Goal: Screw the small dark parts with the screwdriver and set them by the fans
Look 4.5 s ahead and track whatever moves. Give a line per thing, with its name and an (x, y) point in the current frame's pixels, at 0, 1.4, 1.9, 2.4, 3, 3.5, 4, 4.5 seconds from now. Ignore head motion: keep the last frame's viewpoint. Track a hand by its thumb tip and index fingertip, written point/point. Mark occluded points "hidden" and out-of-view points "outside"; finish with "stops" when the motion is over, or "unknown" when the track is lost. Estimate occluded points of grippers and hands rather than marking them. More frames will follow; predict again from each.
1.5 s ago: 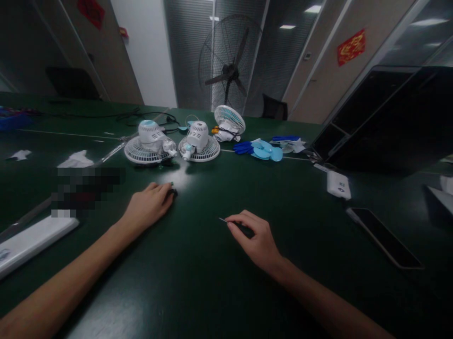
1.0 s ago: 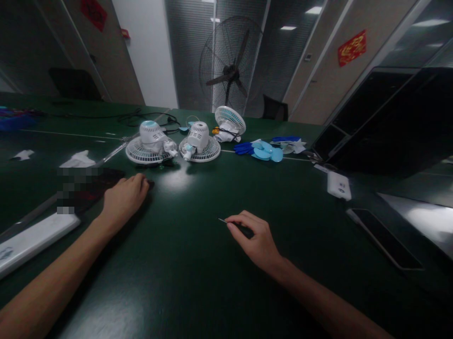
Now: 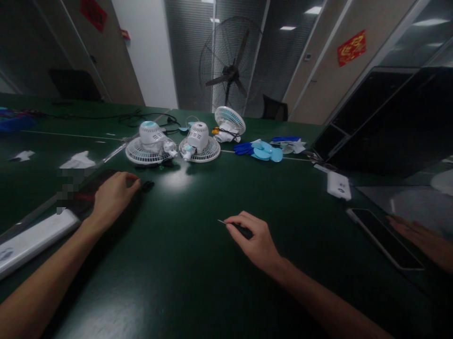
small black screwdriver: (239, 228) (238, 228) (238, 228) (238, 228) (236, 230) (240, 229) (243, 234) (244, 236)
small dark part with green circuit board: (147, 186) (151, 186) (166, 192) (182, 204) (209, 227) (215, 228) stops
left hand: (142, 181)/(137, 181) (154, 186)/(148, 184) (169, 194)/(166, 190) (184, 208)/(185, 203) (212, 232)/(214, 228) (221, 234)/(222, 229) (221, 233)/(223, 230) (221, 236)/(224, 228)
right hand: (230, 227)/(224, 224) (230, 226)/(224, 224) (230, 226)/(224, 225) (229, 227)/(224, 224) (229, 228)/(223, 226) (233, 229)/(227, 227) (236, 233)/(229, 231) (238, 234)/(232, 233)

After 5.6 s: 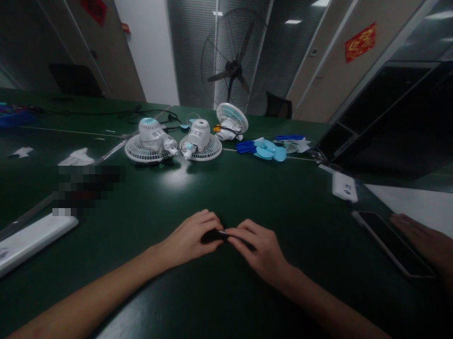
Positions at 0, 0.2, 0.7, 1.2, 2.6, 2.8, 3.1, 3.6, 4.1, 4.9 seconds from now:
small dark part with green circuit board: (214, 235) (215, 234) (169, 182) (149, 177) (152, 176) (152, 176) (152, 176) (155, 176) (195, 199) (210, 229)
left hand: (221, 244)/(224, 237) (217, 241)/(224, 237) (169, 184)/(173, 181) (145, 181)/(143, 177) (155, 176)/(152, 174) (154, 175)/(151, 173) (154, 174)/(152, 174) (155, 175)/(152, 174) (195, 203)/(198, 201) (217, 237)/(221, 231)

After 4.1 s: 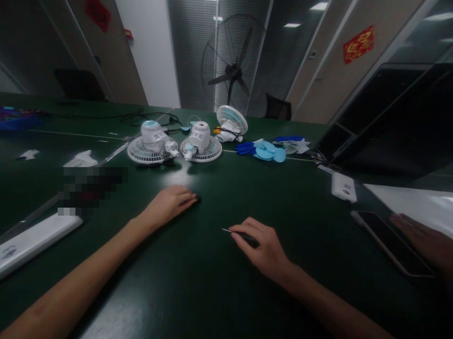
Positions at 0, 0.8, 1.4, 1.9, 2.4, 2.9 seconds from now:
small black screwdriver: (244, 236) (240, 238) (242, 238) (244, 235) (251, 227) (250, 228)
small dark part with green circuit board: (195, 199) (210, 228) (213, 230) (212, 230) (214, 215) (156, 181)
left hand: (196, 203)/(198, 201) (216, 236)/(221, 230) (218, 238)/(220, 233) (216, 239)/(218, 233) (209, 226)/(217, 221) (163, 182)/(160, 177)
right hand: (236, 235)/(229, 230) (234, 236)/(228, 234) (236, 236)/(229, 234) (238, 232)/(230, 229) (244, 224)/(237, 220) (243, 226)/(236, 222)

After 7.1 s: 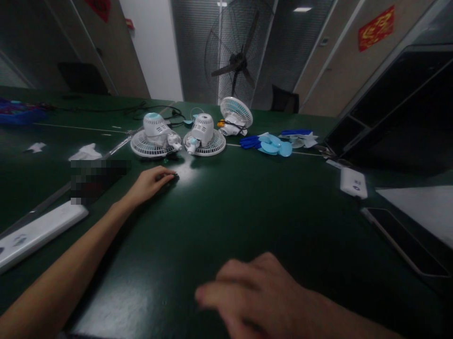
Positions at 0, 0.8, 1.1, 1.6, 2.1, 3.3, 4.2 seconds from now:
small black screwdriver: hidden (242, 234) (242, 235) (251, 230) stops
small dark part with green circuit board: (173, 177) (213, 224) (217, 229) (203, 201) (164, 173) (166, 175) (194, 195)
left hand: (174, 178)/(177, 176) (218, 232)/(223, 228) (223, 239)/(227, 233) (199, 203)/(207, 201) (164, 175)/(166, 170) (168, 173)/(165, 172) (198, 200)/(200, 196)
right hand: (225, 312)/(200, 307) (240, 236)/(230, 230) (236, 235)/(227, 227) (244, 230)/(236, 223) stops

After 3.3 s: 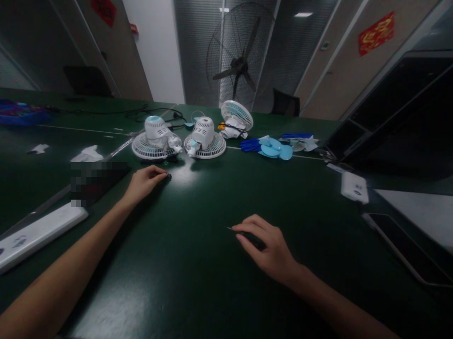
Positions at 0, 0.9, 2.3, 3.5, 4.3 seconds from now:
small black screwdriver: (249, 236) (248, 235) (240, 240) (247, 240) (246, 240)
small dark part with green circuit board: (166, 177) (194, 198) (214, 231) (166, 177) (166, 177)
left hand: (168, 175)/(166, 175) (197, 203)/(199, 199) (222, 242)/(232, 225) (165, 178)/(161, 174) (162, 177)/(163, 175)

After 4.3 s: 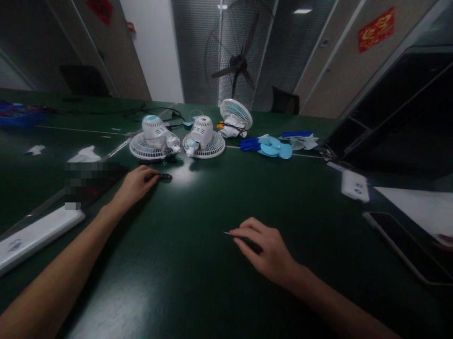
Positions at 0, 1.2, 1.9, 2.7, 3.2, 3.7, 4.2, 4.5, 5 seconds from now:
small dark part with green circuit board: (164, 177) (166, 179) (167, 180) (177, 176) (189, 184) (213, 226) stops
left hand: (160, 178)/(161, 175) (164, 177)/(165, 175) (164, 179)/(167, 176) (175, 184)/(180, 173) (186, 193)/(194, 181) (213, 233)/(226, 226) (217, 236)/(221, 233) stops

